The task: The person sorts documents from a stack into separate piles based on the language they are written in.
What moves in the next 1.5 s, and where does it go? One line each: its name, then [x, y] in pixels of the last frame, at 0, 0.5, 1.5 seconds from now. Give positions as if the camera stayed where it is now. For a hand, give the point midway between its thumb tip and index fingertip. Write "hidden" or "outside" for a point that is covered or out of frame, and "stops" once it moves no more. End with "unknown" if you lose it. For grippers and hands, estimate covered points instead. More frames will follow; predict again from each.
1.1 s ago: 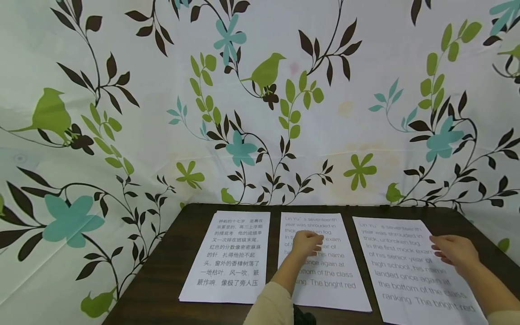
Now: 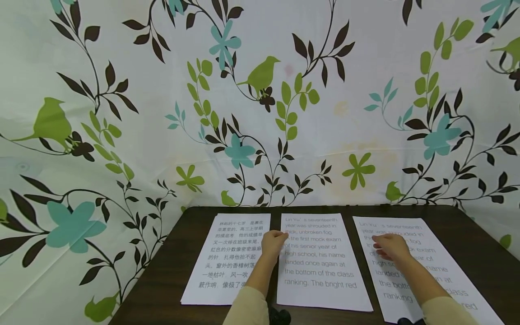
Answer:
right hand: [379, 244] [363, 248] [353, 251]

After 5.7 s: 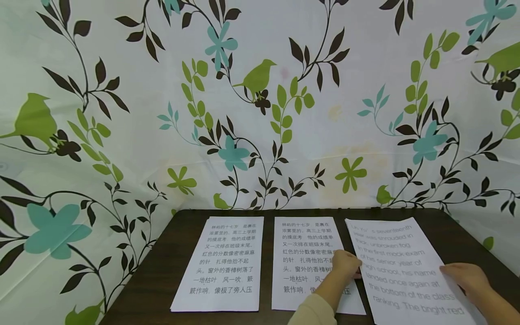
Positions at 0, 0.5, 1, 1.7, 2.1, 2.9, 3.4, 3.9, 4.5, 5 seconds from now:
left hand: [362, 267] [361, 267] [353, 259] [314, 242] [294, 242] [270, 247] [270, 249] [267, 250] [270, 250] [275, 259]

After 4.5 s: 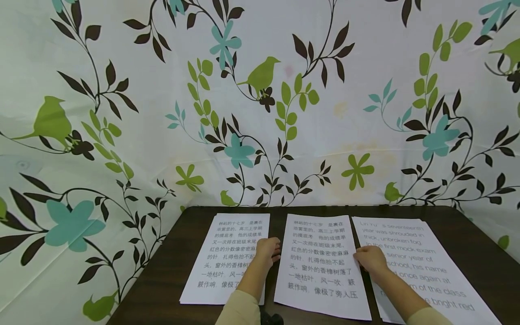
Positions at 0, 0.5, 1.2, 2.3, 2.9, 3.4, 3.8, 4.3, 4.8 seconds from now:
white sheet with Chinese text: [320, 261] [321, 263] [317, 258] [283, 244] [257, 241] [242, 244] [237, 247] [235, 250] hidden
left hand: [275, 246] [280, 255] [278, 255] [244, 238] [220, 237] [205, 239] [200, 241] [198, 244] unknown
right hand: [358, 261] [357, 263] [355, 261] [318, 244] [291, 242] [274, 245] [268, 248] [266, 253] unknown

